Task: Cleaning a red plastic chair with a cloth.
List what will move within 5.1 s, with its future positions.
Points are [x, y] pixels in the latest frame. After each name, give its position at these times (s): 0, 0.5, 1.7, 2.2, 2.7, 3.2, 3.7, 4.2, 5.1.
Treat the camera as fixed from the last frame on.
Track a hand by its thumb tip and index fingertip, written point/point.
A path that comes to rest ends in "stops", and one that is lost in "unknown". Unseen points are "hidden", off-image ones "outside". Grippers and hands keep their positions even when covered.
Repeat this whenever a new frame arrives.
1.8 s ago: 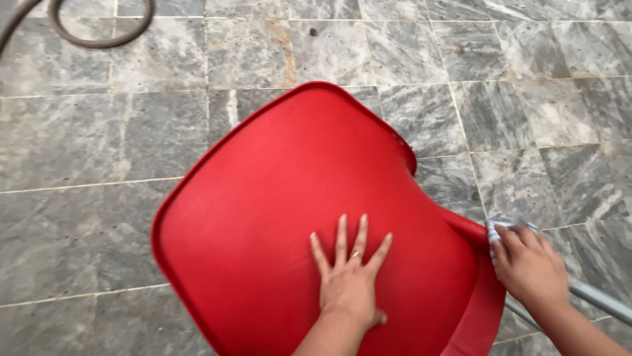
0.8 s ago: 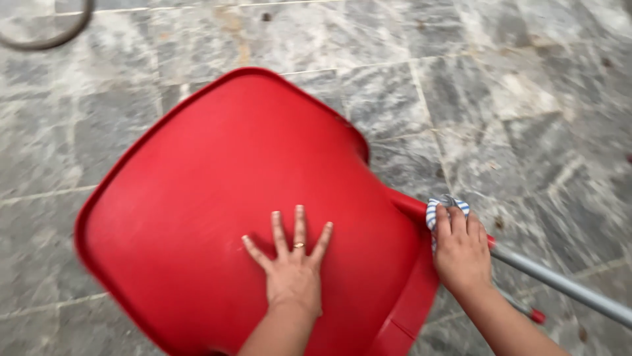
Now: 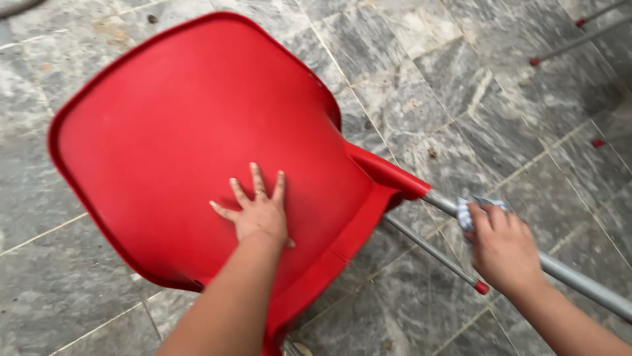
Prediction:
red plastic chair with metal legs: [267, 183] [276, 197] [274, 188] [278, 191] [290, 202] [272, 198] [267, 186] [259, 189] [270, 192]
blue and white striped cloth: [476, 210] [451, 208] [541, 291] [437, 206] [380, 261] [266, 350] outside outside [273, 334]
left hand: [293, 248]/[281, 171] [394, 226]/[418, 185] [406, 200]/[409, 202] [397, 208]/[419, 179] [287, 271]/[309, 252] [246, 345]/[275, 301] [253, 319]/[266, 288] [247, 301]/[257, 281] [191, 302]/[202, 260]
right hand: [471, 235]/[473, 206] [443, 233]/[449, 194] [529, 302]/[550, 286] [430, 220]/[443, 204] [373, 255]/[388, 230] outside/[278, 344] outside outside [249, 342]/[291, 323]

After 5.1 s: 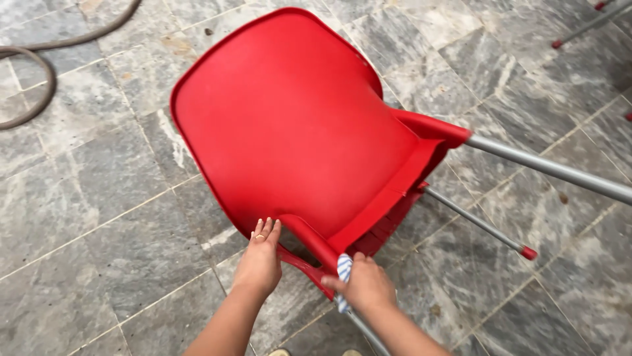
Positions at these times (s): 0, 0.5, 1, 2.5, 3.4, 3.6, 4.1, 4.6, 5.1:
red plastic chair with metal legs: [326, 158] [323, 168] [326, 207] [444, 253] outside outside outside outside outside
blue and white striped cloth: [344, 275] [358, 289] [399, 339] [431, 344] outside outside outside outside outside
left hand: [271, 255]/[276, 221] [245, 203]/[214, 173] [158, 194]/[100, 196] [289, 257]/[281, 225] outside outside outside outside outside
right hand: [325, 281]/[357, 266] [357, 305]/[367, 291] outside/[394, 323] [403, 344]/[423, 302] outside outside outside outside outside

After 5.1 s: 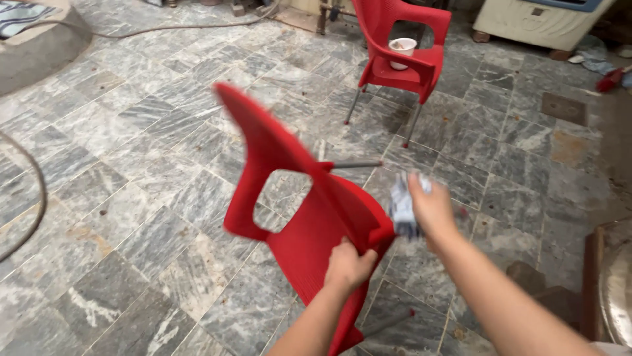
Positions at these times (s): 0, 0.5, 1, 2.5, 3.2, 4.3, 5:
red plastic chair with metal legs: [321, 218] [330, 264] [310, 281] [282, 314] [283, 281] [275, 278] [273, 287]
blue and white striped cloth: [406, 206] [382, 291] [344, 309] [302, 312] [224, 301] [212, 308] [243, 317]
left hand: [371, 251]/[347, 242] [307, 228]/[311, 238] [263, 276]/[273, 277] [212, 316]/[222, 329] [198, 317]/[208, 327] [201, 313]/[215, 304] [193, 309]/[204, 303]
right hand: [412, 176]/[404, 190] [368, 304]/[372, 270] [350, 325]/[350, 311] [304, 312]/[299, 308] [230, 308]/[216, 306] [211, 297]/[206, 298] [245, 317]/[240, 309]

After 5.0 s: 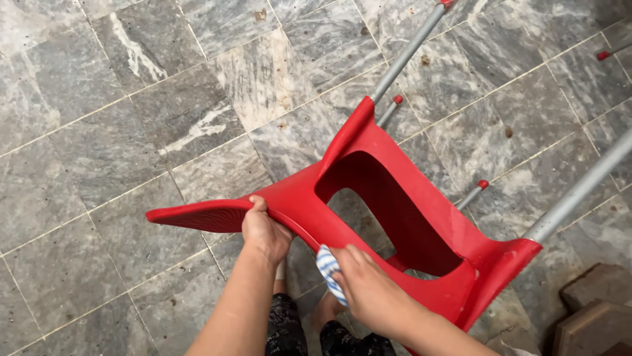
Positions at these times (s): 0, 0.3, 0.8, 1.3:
red plastic chair with metal legs: [370, 227] [367, 235] [367, 236] [359, 238]
blue and white striped cloth: [331, 272] [391, 315] [436, 319] [457, 266]
left hand: [258, 191]/[273, 186] [256, 200]/[256, 215] [311, 245]/[272, 237] [303, 243]/[266, 235]
right hand: [335, 275]/[329, 252] [387, 317]/[376, 301] [442, 346]/[417, 330] [466, 284]/[447, 265]

